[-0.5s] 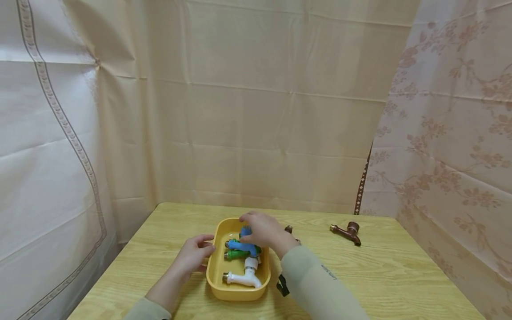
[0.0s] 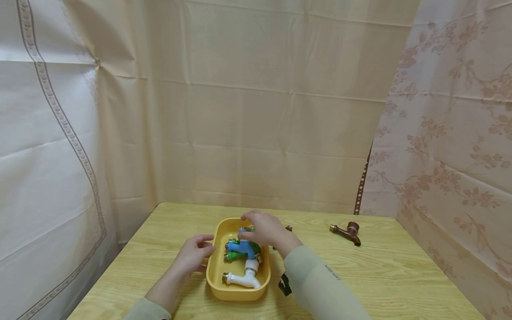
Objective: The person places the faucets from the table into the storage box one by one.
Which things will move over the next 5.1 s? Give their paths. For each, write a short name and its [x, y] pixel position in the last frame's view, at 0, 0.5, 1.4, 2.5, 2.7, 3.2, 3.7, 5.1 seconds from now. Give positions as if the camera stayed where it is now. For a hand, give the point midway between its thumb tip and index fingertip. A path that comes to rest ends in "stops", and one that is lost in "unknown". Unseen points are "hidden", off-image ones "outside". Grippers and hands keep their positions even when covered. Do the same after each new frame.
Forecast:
right hand: [240, 228] [244, 222] [259, 213] [298, 206] [304, 205] [323, 206] [334, 211] [349, 236]

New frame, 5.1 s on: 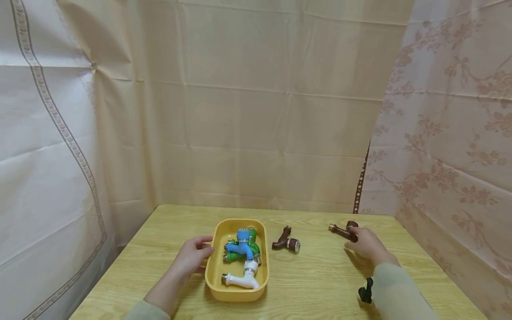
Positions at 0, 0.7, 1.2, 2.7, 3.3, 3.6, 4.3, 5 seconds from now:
brown faucet: [346, 233] [343, 234] [339, 237] [342, 245] stops
right hand: [348, 236] [349, 239] [344, 240] [342, 221] [342, 235] [340, 238] [341, 241] [343, 242]

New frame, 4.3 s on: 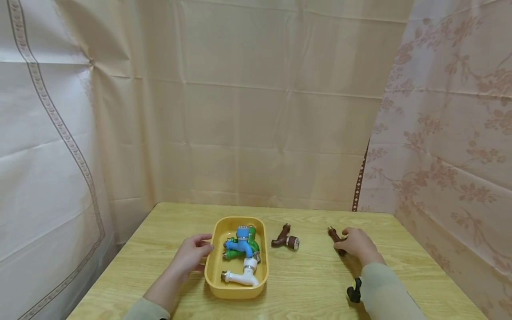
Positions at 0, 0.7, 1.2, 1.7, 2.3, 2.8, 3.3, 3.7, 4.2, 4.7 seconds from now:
brown faucet: [339, 242] [340, 242] [341, 241] [341, 237] [334, 229] [329, 226] [320, 225] [312, 224] [300, 223] [287, 226]
right hand: [340, 239] [342, 240] [344, 239] [344, 235] [337, 227] [330, 224] [322, 222] [314, 220] [301, 220] [289, 224]

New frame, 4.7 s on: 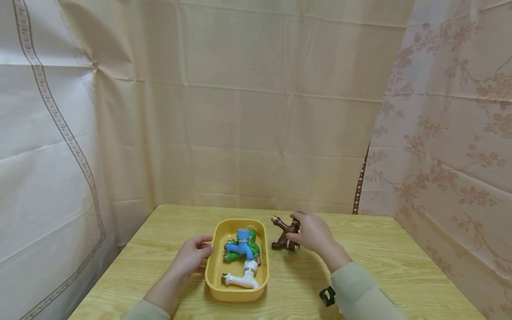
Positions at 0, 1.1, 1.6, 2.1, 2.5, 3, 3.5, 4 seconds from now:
brown faucet: [288, 228] [251, 238] [242, 245] [239, 251] [236, 270] stops
right hand: [289, 226] [253, 237] [244, 242] [239, 247] [238, 245] [242, 240] [251, 228] [264, 216]

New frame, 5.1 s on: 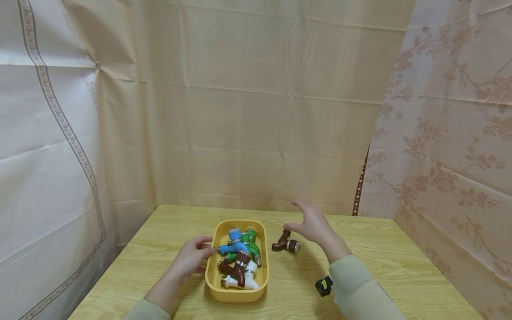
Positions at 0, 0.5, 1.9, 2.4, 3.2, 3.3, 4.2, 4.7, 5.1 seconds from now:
right hand: [288, 213] [293, 219] [289, 238] [287, 246] [288, 247] [288, 247] [290, 248] [291, 245] [290, 242]

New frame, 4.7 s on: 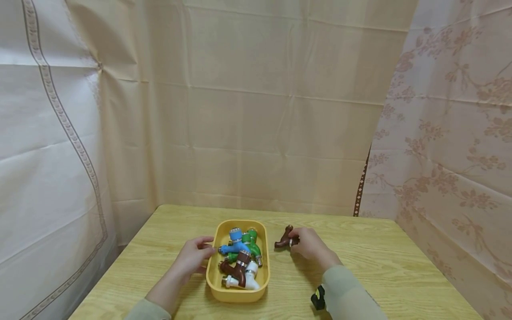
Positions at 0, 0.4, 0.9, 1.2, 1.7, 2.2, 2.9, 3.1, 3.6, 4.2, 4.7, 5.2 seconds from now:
brown faucet: [286, 239] [286, 237] [283, 234] [281, 233] [277, 231] [272, 231] [261, 234] [257, 237] [249, 241] [241, 247] [235, 253] [231, 257]
right hand: [291, 245] [291, 242] [287, 238] [286, 236] [281, 235] [276, 235] [266, 239] [262, 240] [256, 244] [248, 251] [242, 254] [238, 259]

